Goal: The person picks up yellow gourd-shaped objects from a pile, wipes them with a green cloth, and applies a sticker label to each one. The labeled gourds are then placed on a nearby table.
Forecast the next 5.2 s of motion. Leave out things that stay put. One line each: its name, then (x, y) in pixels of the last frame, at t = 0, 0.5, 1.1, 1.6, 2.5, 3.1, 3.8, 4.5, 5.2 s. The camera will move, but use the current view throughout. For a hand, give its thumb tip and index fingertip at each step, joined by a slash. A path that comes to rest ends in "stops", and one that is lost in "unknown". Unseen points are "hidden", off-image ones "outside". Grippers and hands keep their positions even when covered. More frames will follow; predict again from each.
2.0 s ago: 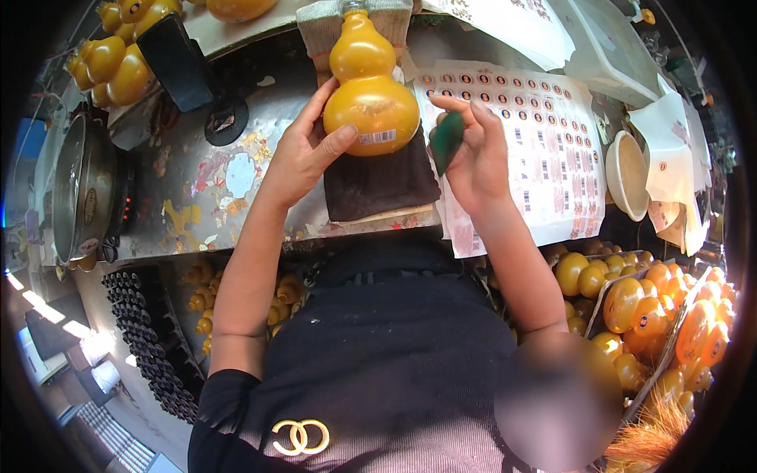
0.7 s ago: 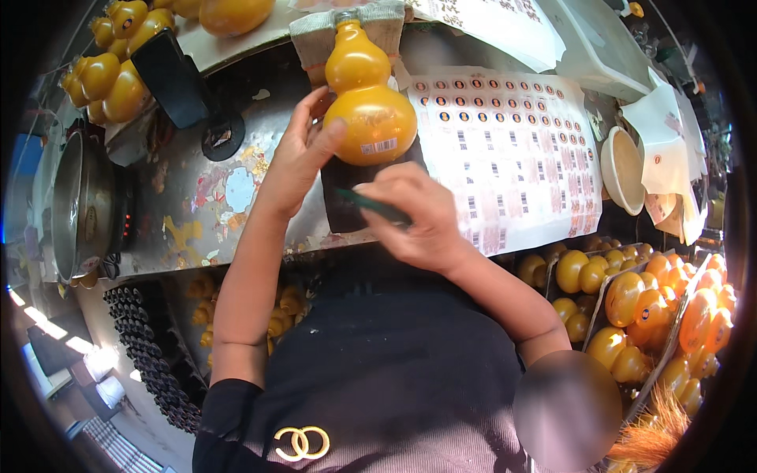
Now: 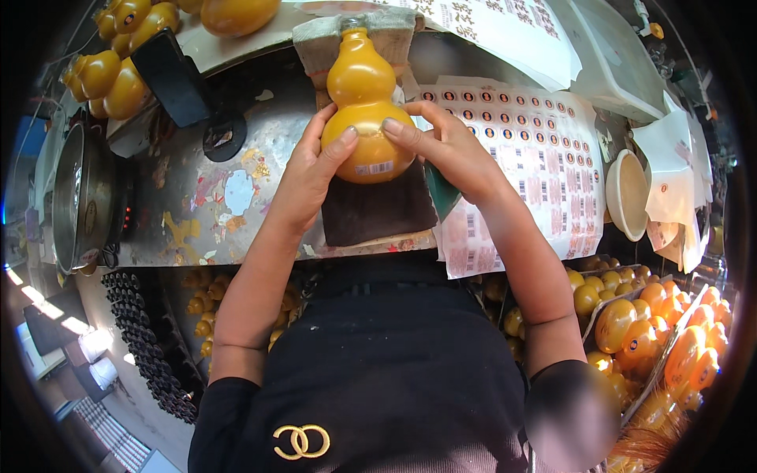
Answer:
green plastic scraper: (441, 192) (438, 187) (386, 97) (423, 112) (400, 114) (384, 117) (436, 156) (448, 72) (490, 203)
left hand: (354, 128)/(348, 107) (371, 118)/(343, 91) (340, 113)/(346, 98) (343, 123)/(343, 103) (340, 116)/(355, 104) (334, 117)/(352, 105) (338, 116)/(340, 103) (374, 183)/(343, 112) (372, 173)/(325, 98)
right hand: (391, 126)/(395, 120) (397, 116)/(398, 123) (383, 95)/(385, 69) (412, 101)/(431, 83) (355, 224)/(337, 209) (381, 125)/(380, 92) (424, 156)/(454, 135) (456, 25)/(452, 32) (426, 138)/(425, 139)

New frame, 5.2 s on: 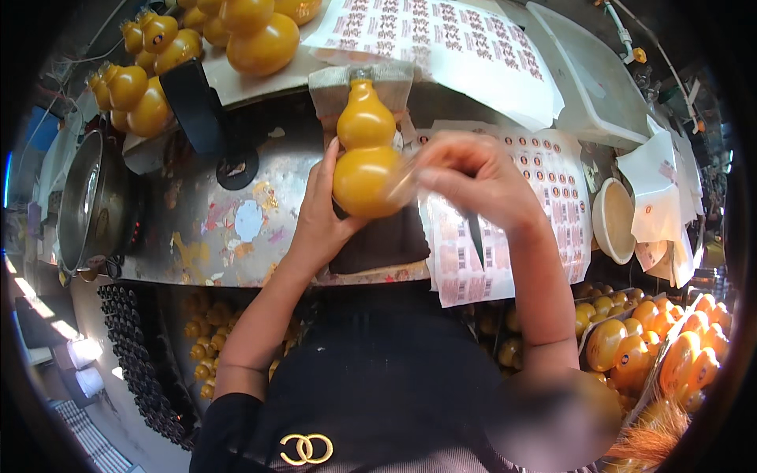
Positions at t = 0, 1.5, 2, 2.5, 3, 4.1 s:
green plastic scraper: (475, 234) (433, 239) (432, 239) (430, 238) (416, 211) (364, 244)
gold lettering decal: (400, 181) (370, 175) (368, 171) (369, 173) (373, 173) (380, 171)
left hand: (373, 209)/(335, 140) (354, 189)/(342, 146) (349, 184)/(341, 147) (354, 192)/(341, 148) (356, 187)/(344, 146) (341, 167)/(349, 147)
right hand: (422, 179)/(421, 180) (394, 191)/(400, 158) unknown

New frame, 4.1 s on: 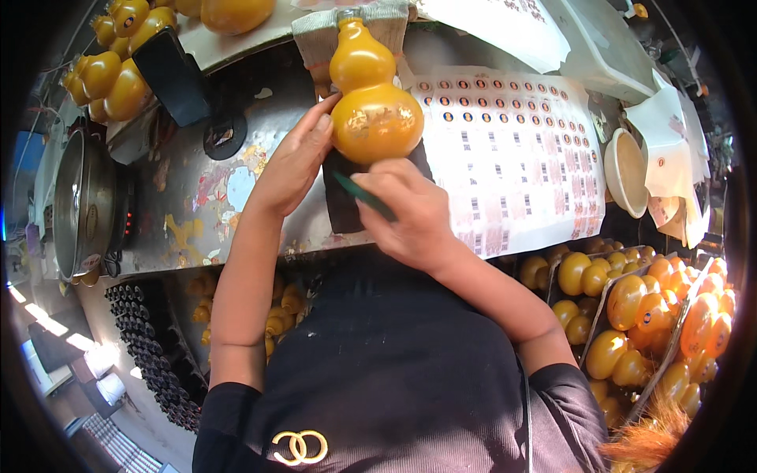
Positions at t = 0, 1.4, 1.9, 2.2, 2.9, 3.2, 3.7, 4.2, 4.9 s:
green plastic scraper: (367, 197) (449, 166) (443, 157) (442, 159) (440, 156) (440, 158) (408, 120) (446, 131) (446, 118)
gold lettering decal: (377, 117) (371, 130) (371, 128) (374, 130) (374, 129) (374, 129) (363, 128) (371, 126) (372, 126)
left hand: (334, 115)/(341, 96) (333, 118)/(334, 101) (344, 104)/(347, 94) (371, 109)/(341, 84) (340, 108)/(348, 100) (331, 106)/(346, 99) (331, 101)/(334, 84) (319, 101)/(337, 87) (341, 79)/(359, 80)
right hand: (369, 198)/(364, 176) (416, 124)/(395, 114) (394, 100)/(383, 109) (396, 101)/(386, 113) (402, 100)/(385, 115) (406, 98)/(388, 114) (405, 124)/(420, 89) (438, 127)/(455, 112) (443, 111)/(453, 99)

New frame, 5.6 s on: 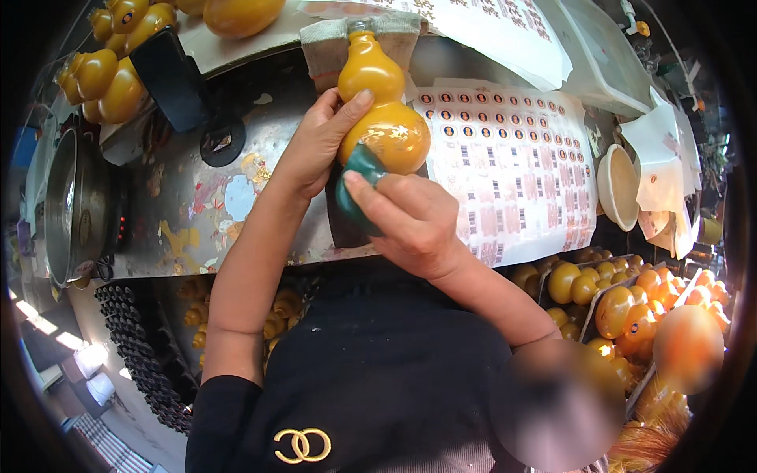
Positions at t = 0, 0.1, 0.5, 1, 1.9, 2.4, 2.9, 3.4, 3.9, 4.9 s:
yellow gourd-shaped bottle: (380, 114) (381, 112) (378, 119) (375, 114) (363, 114) (357, 122) (373, 114) stops
green plastic scraper: (358, 187) (344, 199) (397, 105) (389, 87) (403, 193) (435, 114) (513, 157) (568, 150) (582, 168) (448, 142)
gold lettering decal: (388, 138) (388, 136) (385, 142) (382, 135) (368, 141) (362, 144) (385, 142) (375, 147) stops
left hand: (368, 91)/(372, 91) (368, 90)/(372, 90) (358, 91)/(370, 91) (345, 88)/(369, 89) (331, 91)/(352, 90) (317, 118)/(332, 102) (407, 176)/(380, 101) (325, 156)/(300, 102) (313, 141)/(298, 97) (350, 85)/(357, 71)
right hand: (377, 203)/(358, 179) (367, 207)/(348, 186) (399, 108)/(391, 71) (405, 103)/(394, 81) (417, 212)/(411, 210) (432, 116)/(431, 96) (528, 119)/(513, 127) (575, 129)/(572, 124) (572, 142)/(579, 126) (402, 73)/(394, 77)

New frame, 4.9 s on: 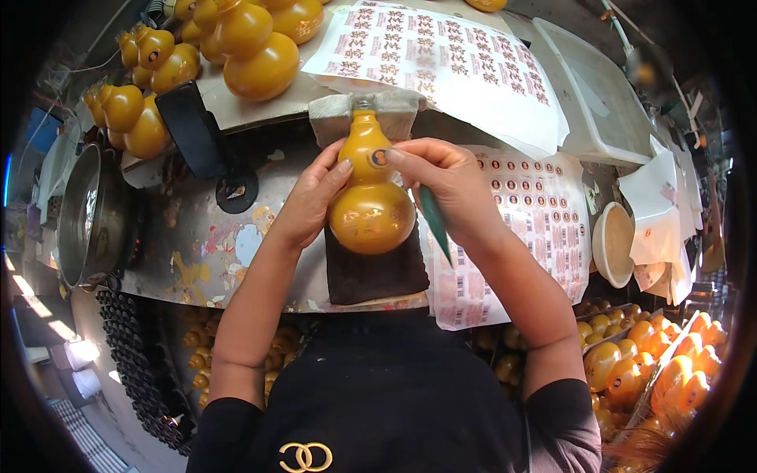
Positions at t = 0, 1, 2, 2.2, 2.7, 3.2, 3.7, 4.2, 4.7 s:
green plastic scraper: (434, 220) (426, 216) (424, 216) (427, 215) (422, 213) (424, 208) (419, 206) (383, 167) (412, 155)
left hand: (352, 160)/(361, 141) (360, 155)/(366, 139) (363, 156)/(368, 141) (363, 158)/(367, 142) (359, 149)/(367, 142) (350, 139)/(370, 140) (351, 138)/(372, 141) (347, 139)/(371, 140) (362, 158)/(368, 142)
right hand: (396, 156)/(390, 156) (375, 155)/(381, 160) (375, 159)/(381, 158) (377, 161)/(379, 158) (374, 154)/(380, 157) (384, 145)/(384, 161) (378, 139)/(384, 163) (405, 174)/(394, 157) (409, 165)/(403, 141)

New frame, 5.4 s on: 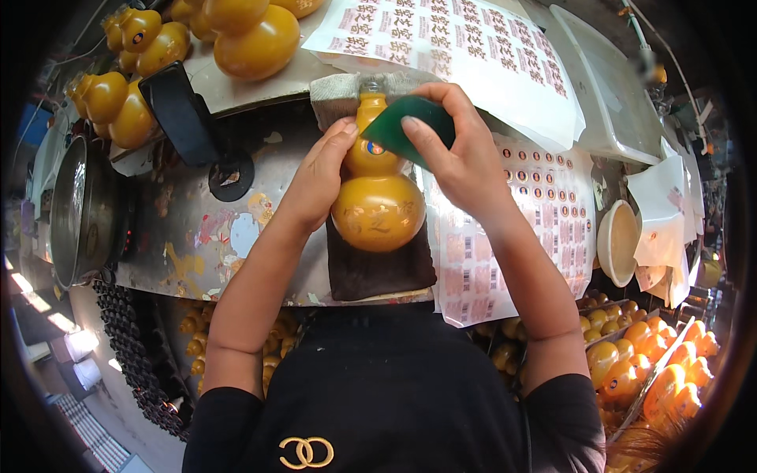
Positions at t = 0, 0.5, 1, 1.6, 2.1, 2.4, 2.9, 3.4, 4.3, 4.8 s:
yellow gourd-shaped bottle: (377, 184) (383, 186) (361, 251) (146, 211) (147, 200) stops
green plastic scraper: (408, 130) (412, 193) (473, 167) (421, 195) (359, 269) (346, 269) (378, 262) (413, 264) (461, 273) (470, 307)
gold lettering decal: (378, 220) (383, 228) (360, 305) hidden hidden hidden hidden hidden hidden hidden
small oval blue and orange sticker: (375, 147) (385, 156) (339, 287) (130, 218) (130, 217) (130, 217) (130, 215) (130, 215) hidden hidden
yellow gourd-shaped bottle: hidden hidden hidden (276, 334) (276, 334) (276, 331) (273, 342) (44, 341) (72, 194) hidden
left hand: (352, 126)/(379, 124) (361, 108)/(387, 119) (326, 257)/(307, 209) (120, 190)/(108, 184) (210, 333)/(206, 330) (284, 329)/(278, 327) (270, 337)/(269, 335) (59, 369)/(52, 365) (81, 191)/(81, 182) unknown
right hand: (415, 119)/(422, 94) (436, 199)/(424, 184) (481, 180)/(485, 160) (433, 204)/(431, 181) (324, 214)/(341, 253) (311, 223)/(328, 254) (349, 215)/(359, 246) (409, 216)/(408, 246) (465, 231)/(465, 256) (464, 253)/(441, 252)

